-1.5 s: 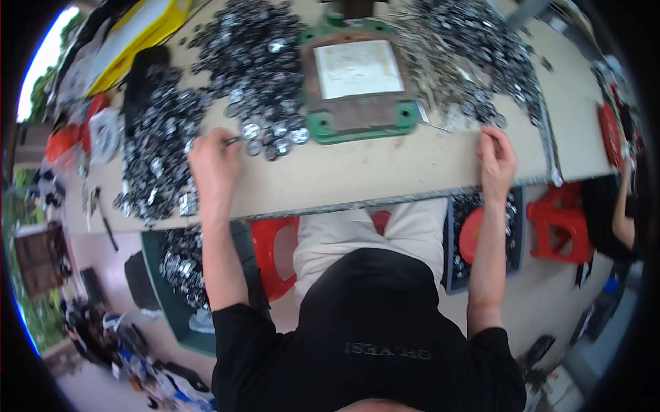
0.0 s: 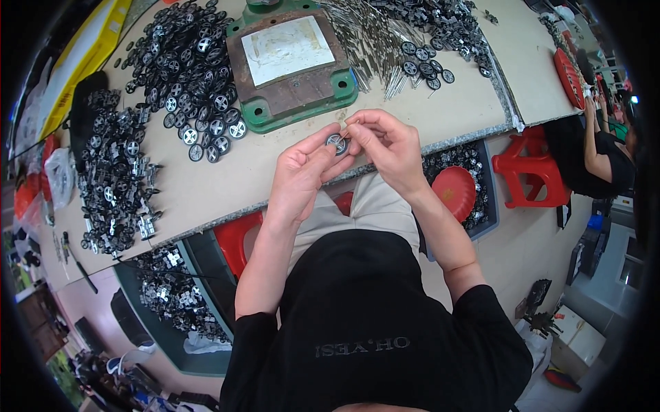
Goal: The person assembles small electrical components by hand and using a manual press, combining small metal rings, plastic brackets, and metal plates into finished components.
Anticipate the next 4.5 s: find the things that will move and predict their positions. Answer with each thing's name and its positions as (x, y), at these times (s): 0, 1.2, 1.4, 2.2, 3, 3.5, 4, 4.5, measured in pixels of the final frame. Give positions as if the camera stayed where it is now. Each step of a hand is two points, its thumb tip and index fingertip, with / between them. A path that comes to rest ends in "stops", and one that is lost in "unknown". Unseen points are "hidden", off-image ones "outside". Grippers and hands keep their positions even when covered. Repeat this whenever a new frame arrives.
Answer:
black wheel with silver spokes: (336, 144) (337, 140) (333, 144) hidden (350, 144) (356, 146) (356, 146) (355, 153)
thin metal axle pin: (342, 131) hidden hidden hidden (370, 135) (374, 141) (375, 142) (373, 149)
small gray chassis bracket: hidden hidden hidden (447, 58) (405, 114) (399, 125) (400, 127) (399, 135)
right hand: (355, 127)/(347, 123) (458, 77)/(456, 71) (464, 59)/(463, 53) (456, 67)/(447, 51) (400, 129)/(400, 108) (392, 135)/(391, 121) (392, 139)/(395, 124) (392, 145)/(397, 134)

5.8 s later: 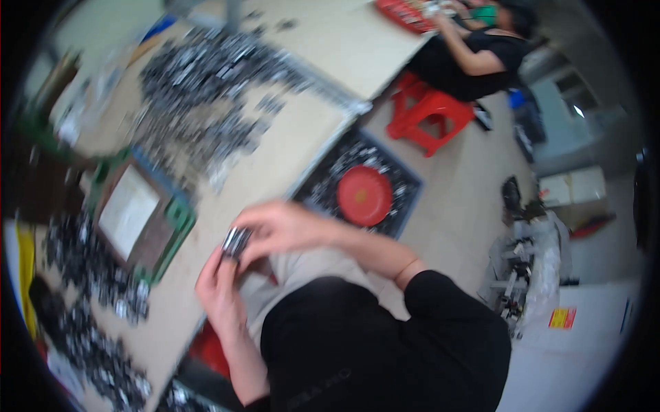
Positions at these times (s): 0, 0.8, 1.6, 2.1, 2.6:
black wheel with silver spokes: hidden (226, 254) (225, 260) (221, 266) (223, 269)
thin metal axle pin: hidden (235, 229) (235, 235) (228, 242) (230, 246)
small gray chassis bracket: (236, 242) (232, 240) (229, 247) (222, 254) (226, 255)
black wheel with silver spokes: (267, 123) (267, 123) (240, 219) (228, 231) (228, 235)
right hand: (247, 255)/(235, 237) (271, 146)/(264, 136) (246, 225)/(236, 217) (239, 236)/(226, 229) (239, 241)/(226, 229)

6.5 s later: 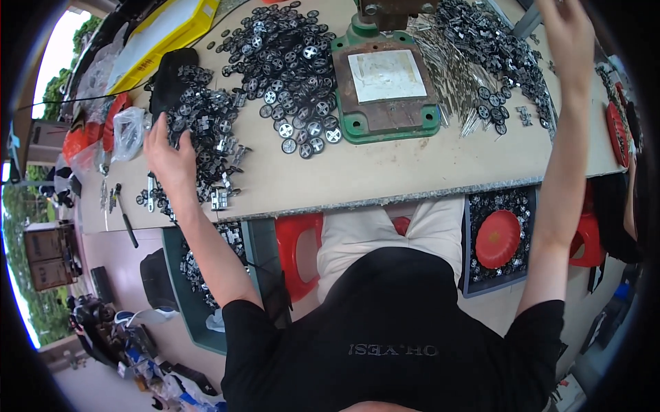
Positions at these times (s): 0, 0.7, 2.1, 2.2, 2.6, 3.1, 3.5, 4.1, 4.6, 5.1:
black wheel with silver spokes: hidden (300, 153) (398, 167) (399, 167) (403, 168) (401, 167) (408, 168) (408, 170) (420, 173) (420, 175)
thin metal axle pin: hidden hidden (459, 129) (457, 127) (412, 156) hidden hidden hidden (436, 169) (436, 169)
small gray chassis bracket: (524, 116) (524, 116) (524, 116) (524, 116) (524, 116) (524, 116) (524, 116) (512, 116) (455, 152) (458, 153)
left hand: (181, 131)/(168, 117) (300, 157)/(298, 142) (393, 167)/(398, 148) (395, 167)/(399, 148) (399, 169)/(403, 151) (398, 170)/(404, 151) (400, 169)/(409, 152) (402, 168)/(410, 152) (418, 175)/(422, 158) (419, 180)/(422, 162)

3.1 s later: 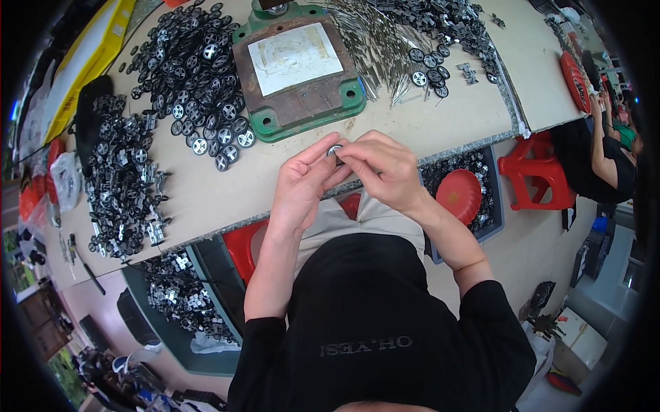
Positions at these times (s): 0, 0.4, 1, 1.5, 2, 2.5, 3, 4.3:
black wheel with silver spokes: (335, 153) (343, 153) (343, 155) (358, 157) (358, 159) (360, 163) stops
small gray chassis bracket: (467, 73) (467, 73) (458, 75) (395, 127) (399, 127) (398, 131) (402, 138) (375, 155)
left hand: (332, 158)/(336, 134) (333, 157)/(342, 134) (335, 156)/(342, 134) (355, 160)/(357, 138) (358, 165)/(358, 143) (361, 171)/(359, 148) (359, 170)/(358, 149) (351, 165)/(363, 150)
right hand: (351, 151)/(345, 146) (372, 142)/(366, 124) (454, 85)/(460, 75) (395, 145)/(395, 115) (395, 145)/(405, 118) (396, 147)/(402, 123) (402, 153)/(407, 131) (443, 102)/(442, 95)

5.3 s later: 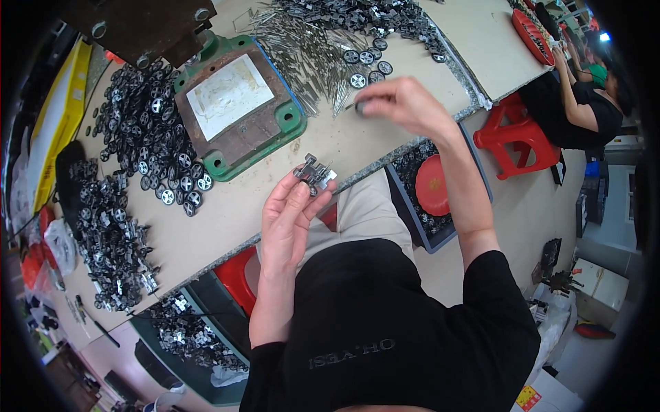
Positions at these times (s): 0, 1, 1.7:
black wheel with silver spokes: (363, 105) (343, 159) (339, 160)
right hand: (368, 105)/(363, 94) (353, 165)/(331, 146) (338, 169)/(330, 163)

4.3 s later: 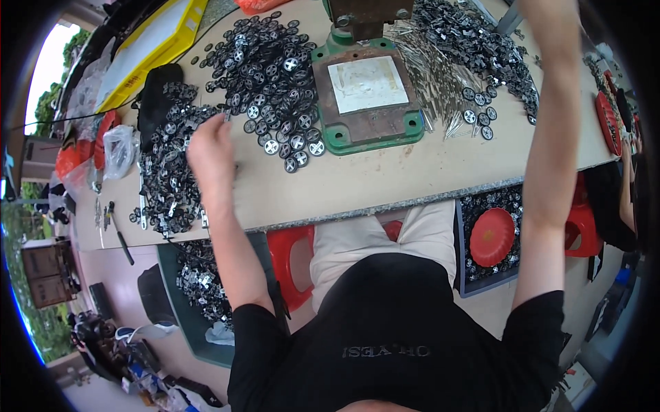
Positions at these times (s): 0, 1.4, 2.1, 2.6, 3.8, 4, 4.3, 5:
thin metal axle pin: hidden (409, 163) (413, 163) (415, 163) (424, 164) (425, 167) (424, 163) (432, 163)
black wheel with silver spokes: (469, 116) (469, 116) (469, 116) (463, 119) (443, 151) (443, 156) (443, 152) (451, 161)
left hand: (227, 126)/(219, 117) (397, 172)/(402, 156) (396, 170)/(405, 155) (395, 169)/(403, 153) (411, 176)/(412, 159) (410, 179)/(413, 165) (408, 174)/(412, 160) (424, 169)/(428, 165)

